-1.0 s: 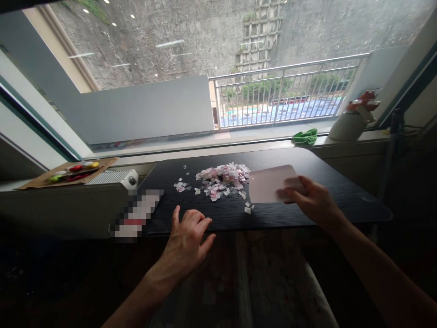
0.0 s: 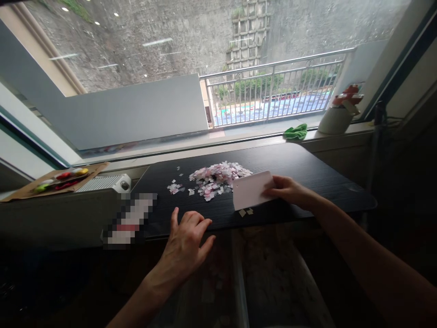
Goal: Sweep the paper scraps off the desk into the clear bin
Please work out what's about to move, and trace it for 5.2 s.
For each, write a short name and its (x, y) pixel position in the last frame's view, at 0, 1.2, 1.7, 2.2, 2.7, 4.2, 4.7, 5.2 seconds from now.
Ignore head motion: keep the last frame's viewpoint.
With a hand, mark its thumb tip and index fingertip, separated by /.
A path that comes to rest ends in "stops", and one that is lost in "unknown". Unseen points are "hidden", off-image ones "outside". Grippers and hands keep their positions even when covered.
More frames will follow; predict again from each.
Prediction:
white plastic scraper card: (253, 190) (268, 201) (270, 201) (270, 202) (281, 179) (273, 185) (275, 187) (260, 190)
left hand: (208, 234)/(212, 224) (251, 244)/(249, 237) (247, 257)/(246, 247) (245, 254)/(245, 244) (233, 241)/(235, 230) (231, 237)/(232, 224) (245, 222)/(239, 211) (225, 223)/(221, 212)
right hand: (263, 195)/(260, 186) (278, 207)/(279, 201) (282, 205)/(282, 200) (281, 206)/(279, 200) (287, 185)/(291, 182) (278, 191)/(285, 190) (282, 194)/(289, 195) (267, 195)/(273, 195)

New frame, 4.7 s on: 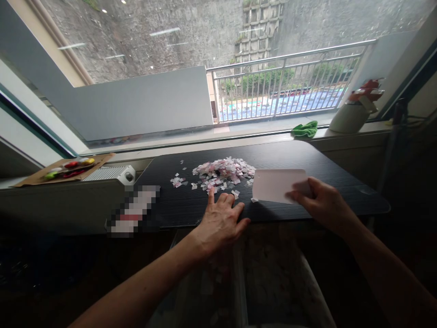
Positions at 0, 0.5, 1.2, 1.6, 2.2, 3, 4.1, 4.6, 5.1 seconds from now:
white plastic scraper card: (281, 186) (265, 188) (270, 181) (272, 182) (275, 184) (285, 177) (280, 199) (266, 191) (272, 196)
left hand: (248, 220)/(242, 208) (227, 219)/(224, 208) (236, 212)/(230, 202) (249, 218)/(245, 205) (230, 210)/(228, 204) (204, 200)/(205, 194) stops
right hand: (289, 193)/(295, 194) (272, 193)/(279, 194) (279, 188)/(283, 188) (280, 188)/(283, 187) (281, 192)/(286, 192) (293, 185)/(296, 180) (293, 201)/(289, 194) (280, 197)/(277, 191) (286, 200)/(281, 192)

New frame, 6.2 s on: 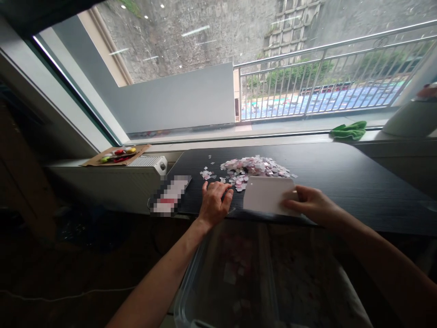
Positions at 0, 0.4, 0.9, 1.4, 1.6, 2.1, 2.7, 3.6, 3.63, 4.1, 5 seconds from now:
white plastic scraper card: (269, 196) (273, 177) (269, 183) (277, 183) (271, 186) (280, 187) (284, 183) (301, 190) (301, 191) (308, 193) (308, 190)
pile of paper scraps: (253, 168) (240, 169) (244, 169) (244, 170) (244, 168) (247, 170) (246, 171) (254, 169) stops
left hand: (230, 191)/(232, 190) (227, 189)/(231, 189) (228, 191)/(231, 191) (236, 205)/(240, 203) (235, 203)/(238, 202) (234, 204)/(238, 204) (231, 199)/(234, 202) (252, 208)/(260, 202) (254, 209)/(263, 203) (257, 209)/(263, 206) (230, 195)/(235, 192)
right hand: (279, 206)/(279, 200) (279, 185)/(282, 182) (281, 188)/(286, 188) (284, 191)/(290, 193) (284, 192)/(289, 192) (290, 194)/(295, 194) (293, 191)/(300, 192) (315, 198)/(316, 197) (314, 199)/(316, 197) (321, 202)/(320, 200) (315, 196)/(317, 193)

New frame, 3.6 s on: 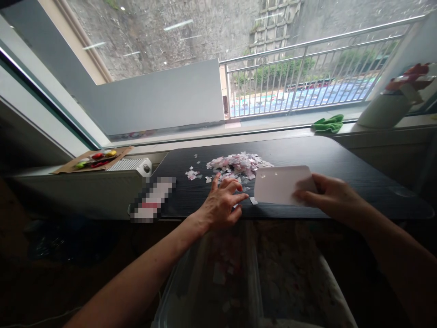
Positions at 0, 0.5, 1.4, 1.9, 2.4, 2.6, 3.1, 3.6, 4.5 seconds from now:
white plastic scraper card: (284, 185) (291, 187) (290, 183) (293, 184) (294, 188) (295, 190) (302, 191) (294, 189) (254, 179)
left hand: (239, 207)/(248, 199) (242, 206)/(249, 202) (215, 194)/(220, 191) (216, 194)/(220, 191) (216, 194)/(220, 191) (216, 194)/(220, 192) (216, 194)/(219, 192) (216, 194)/(219, 191) (213, 192)/(217, 190)
right hand: (296, 192)/(298, 190) (302, 195)/(302, 192) (296, 189)/(299, 186) (304, 188)/(302, 182) (307, 194)/(303, 188) (308, 195)/(304, 191) (316, 197)/(313, 193) (309, 197)/(305, 189) (263, 187)/(266, 183)

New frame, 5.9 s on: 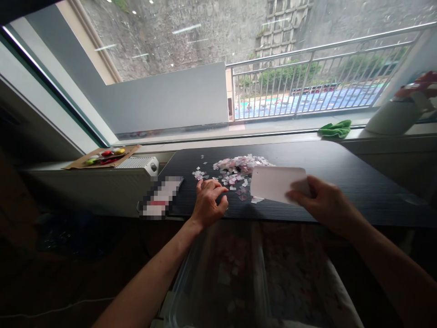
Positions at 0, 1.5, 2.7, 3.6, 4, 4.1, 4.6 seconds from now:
white plastic scraper card: (279, 184) (267, 197) (266, 200) (294, 187) (303, 189) (303, 190) (307, 193)
left hand: (223, 196)/(228, 194) (223, 195)/(227, 195) (222, 196)/(226, 195) (247, 207)/(252, 202) (251, 203)/(254, 203) (254, 201)/(254, 201) (256, 199)/(254, 201)
right hand: (287, 193)/(292, 194) (277, 203)/(278, 201) (274, 208)/(274, 202) (303, 196)/(308, 197) (314, 198)/(320, 201) (314, 200)/(321, 202) (318, 202)/(325, 206)

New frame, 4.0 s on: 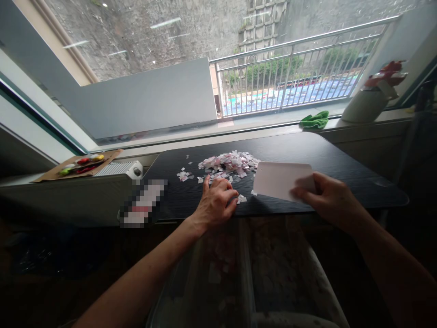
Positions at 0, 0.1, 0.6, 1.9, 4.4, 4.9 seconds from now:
white plastic scraper card: (283, 181) (284, 183) (287, 185) (293, 188) stops
left hand: (235, 201)/(239, 199) (239, 198)/(239, 197) (241, 196)/(240, 197) (229, 189)/(237, 188) (209, 189)/(207, 189) (204, 189)/(206, 188)
right hand: (293, 190)/(300, 192) (293, 191)/(300, 193) (297, 193)/(304, 196) (301, 195)/(305, 196) (301, 199)/(304, 198) unknown

